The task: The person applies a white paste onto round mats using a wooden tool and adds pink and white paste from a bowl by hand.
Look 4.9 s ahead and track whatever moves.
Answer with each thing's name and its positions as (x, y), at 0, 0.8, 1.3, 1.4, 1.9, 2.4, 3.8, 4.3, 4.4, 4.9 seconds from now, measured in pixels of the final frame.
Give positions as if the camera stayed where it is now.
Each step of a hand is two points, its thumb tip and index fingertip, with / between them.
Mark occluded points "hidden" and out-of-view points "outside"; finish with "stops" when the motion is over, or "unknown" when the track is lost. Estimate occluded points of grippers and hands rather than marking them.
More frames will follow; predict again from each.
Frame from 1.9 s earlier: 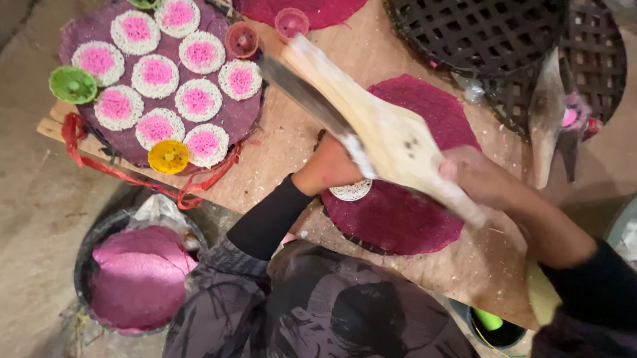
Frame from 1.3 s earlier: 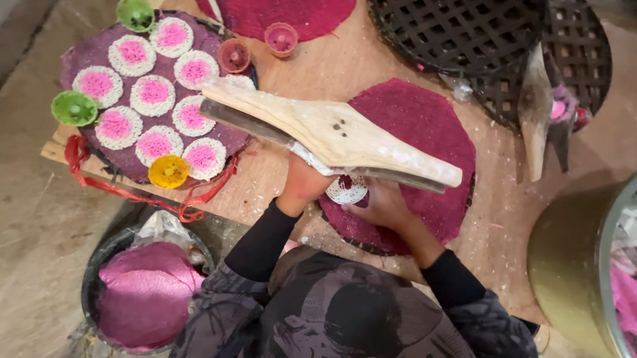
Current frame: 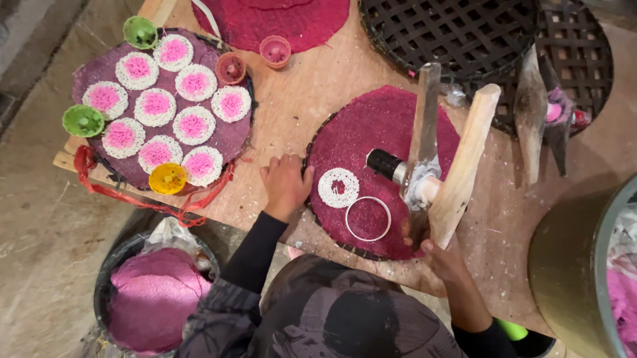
pale wooden press plunger with handle: (460, 171) (377, 188) (357, 191) (355, 190) (370, 188) (346, 189) (309, 154) (392, 189) (439, 177) (502, 152)
press barrel with dark wooden handle: (418, 179) (353, 198) (335, 199) (335, 200) (340, 192) (324, 197) (293, 172) (368, 194) (409, 171) (494, 123)
thin white ring mold: (368, 219) (368, 219) (368, 219) (368, 219) (368, 219) (368, 219) (384, 233) (362, 195) stops
left hand: (311, 169)/(299, 166) (251, 104)/(317, 108) (260, 126)/(276, 151) (258, 130)/(275, 154) (280, 131)/(289, 154) (255, 131)/(268, 152) (335, 170)/(318, 147) (371, 209)/(377, 182) (347, 182)/(337, 155) (321, 177)/(308, 163)
right hand: (426, 242)/(419, 214) (418, 222)/(406, 239) (390, 209)/(402, 229) (388, 211)/(402, 229) (401, 213)/(433, 235) (376, 210)/(401, 234) (373, 255)/(400, 205) (389, 239)/(392, 214) (418, 219)/(425, 199) (465, 188)/(484, 177)

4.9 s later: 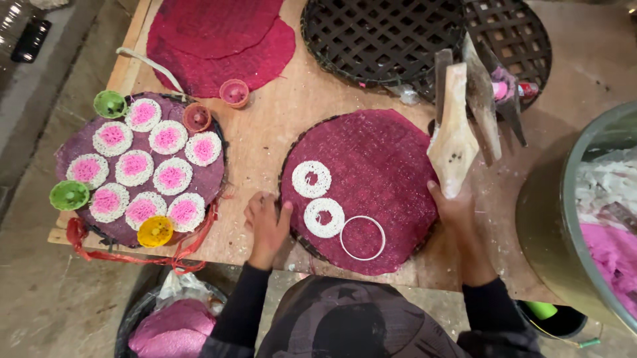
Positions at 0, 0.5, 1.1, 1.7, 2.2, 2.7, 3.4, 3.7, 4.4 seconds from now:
pale wooden press plunger with handle: (454, 139) (456, 198) (341, 207) (383, 226) (404, 254) (455, 227) (387, 137) (374, 137) (372, 136)
press barrel with dark wooden handle: (439, 114) (445, 177) (325, 205) (337, 214) (336, 220) (355, 206) (330, 232) (336, 239) (350, 235)
flat wooden spatula for white paste: (622, 213) (622, 213) (622, 213) (622, 213) (622, 213) (622, 213) (622, 213) outside hidden
left hand: (290, 205)/(276, 194) (301, 133)/(293, 132) (377, 253)/(377, 207) (317, 232)/(333, 212) (325, 242)/(318, 223) (366, 231)/(382, 204) (357, 206)/(351, 172) (338, 200)/(343, 175) (353, 194)/(348, 169)
right hand: (430, 182)/(445, 167) (427, 235)/(446, 219) (395, 219)/(410, 172) (366, 218)/(371, 225) (401, 271)/(411, 278) (476, 259)/(498, 276) (450, 197)/(448, 181) outside (590, 204)/(586, 207)

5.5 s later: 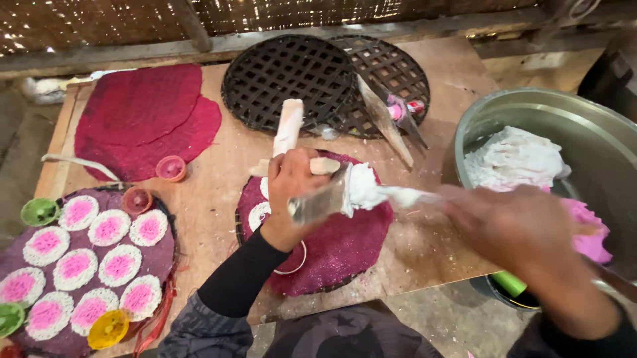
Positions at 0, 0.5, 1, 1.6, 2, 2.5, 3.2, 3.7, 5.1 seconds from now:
pale wooden press plunger with handle: (289, 157) (214, 155) (228, 152) (197, 157) (199, 160) (220, 200) (183, 237) (244, 238) (294, 222)
press barrel with dark wooden handle: (343, 191) (272, 175) (284, 181) (257, 186) (259, 181) (111, 226) (62, 288) (130, 244) (280, 251)
flat wooden spatula for white paste: (448, 204) (389, 209) (294, 145) (336, 192) (338, 230) hidden hidden hidden hidden
left hand: (337, 192)/(329, 185) (279, 171)/(266, 156) (291, 170)/(271, 152) (245, 164)/(218, 168) (257, 167)/(234, 157) (175, 220)/(155, 200) (127, 279)/(118, 257) (178, 262)/(178, 239) (304, 265)/(283, 233)
right hand: (454, 214)/(444, 195) (421, 229)/(418, 208) (330, 197)/(325, 166) (373, 228)/(368, 207) (367, 253)/(363, 235) unknown

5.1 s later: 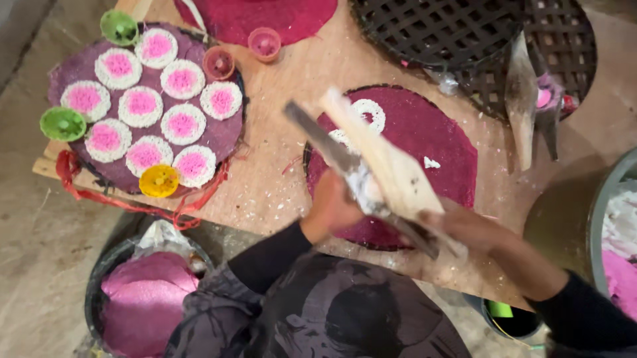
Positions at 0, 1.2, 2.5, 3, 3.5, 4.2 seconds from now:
pale wooden press plunger with handle: (393, 169) (370, 183) (393, 171) (333, 144) (344, 146) (500, 194)
press barrel with dark wooden handle: (363, 189) (347, 195) (361, 178) (320, 171) (328, 169) (453, 191)
thin white ring mold: (346, 196) (346, 196) (346, 196) (348, 202) (382, 225) (361, 213)
left hand: (379, 215)/(373, 172) (267, 124)/(286, 128) (365, 183)/(370, 136) (353, 176)/(340, 147) (363, 178)/(351, 149) (321, 159)/(305, 148)
right hand: (426, 228)/(404, 199) (403, 193)/(420, 228) (426, 197)/(421, 209) (340, 219)/(364, 176) (375, 245)/(405, 196) (437, 249)/(438, 228)

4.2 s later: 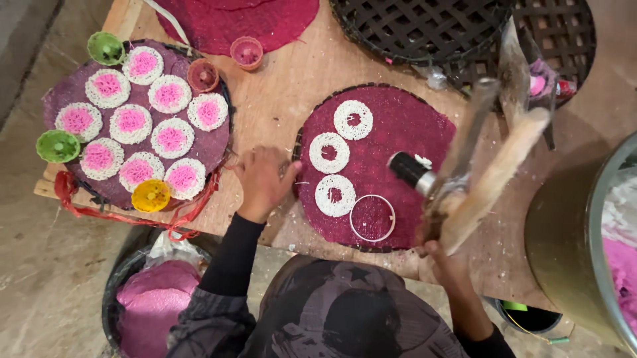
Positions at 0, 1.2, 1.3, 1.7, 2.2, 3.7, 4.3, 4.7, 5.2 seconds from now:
pale wooden press plunger with handle: (488, 184) (361, 183) (358, 187) (355, 190) (354, 178) (367, 214) (476, 263) (554, 168) (378, 121)
press barrel with dark wooden handle: (440, 184) (340, 195) (337, 196) (335, 200) (331, 185) (336, 194) (349, 209) (377, 227) (376, 213)
left hand: (301, 163)/(285, 153) (263, 107)/(280, 140) (259, 115)/(274, 144) (257, 131)/(267, 153) (256, 122)/(270, 138) (396, 210)/(402, 196) (340, 227)/(347, 206) (394, 246)/(395, 184) (378, 172)/(373, 160)
right hand: (427, 245)/(427, 223) (395, 194)/(400, 220) (388, 196)/(396, 218) (386, 201)/(409, 227) (385, 195)/(415, 202) (419, 174)/(432, 149) (437, 253)/(455, 270) (467, 122)/(470, 115) (419, 192)/(415, 184)

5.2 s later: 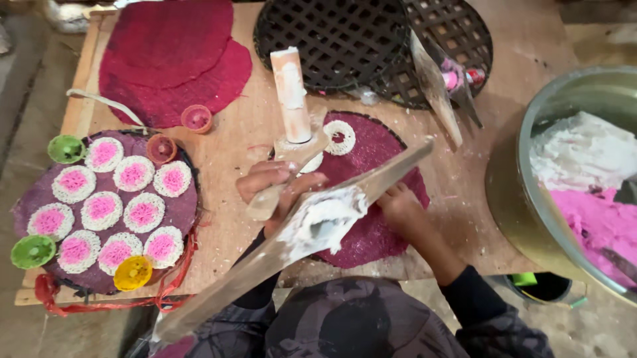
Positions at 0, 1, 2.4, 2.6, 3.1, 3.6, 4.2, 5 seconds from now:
pale wooden press plunger with handle: (297, 141) (290, 135) (372, 97) (366, 100) (362, 101) (362, 112) (361, 108) (322, 111)
press barrel with dark wooden handle: (320, 219) (339, 194) (394, 180) (391, 178) (386, 180) (389, 180) (415, 164) (376, 168)
flat wooden spatula for white paste: hidden hidden hidden outside (520, 171) (572, 214) (465, 189) (459, 188)
left hand: (314, 184)/(300, 174) (332, 164)/(320, 157) (384, 149)/(382, 147) (387, 142)/(369, 141) (375, 153)/(377, 138) (381, 146)/(369, 142) (411, 151)/(408, 144) (370, 134)/(368, 122)
right hand: (381, 196)/(376, 189) (356, 204)/(363, 192) (588, 165)/(589, 170) (631, 137)/(630, 137) (548, 177)/(549, 180) (582, 219)/(573, 224) (485, 214)/(479, 186) (460, 207)/(443, 175)

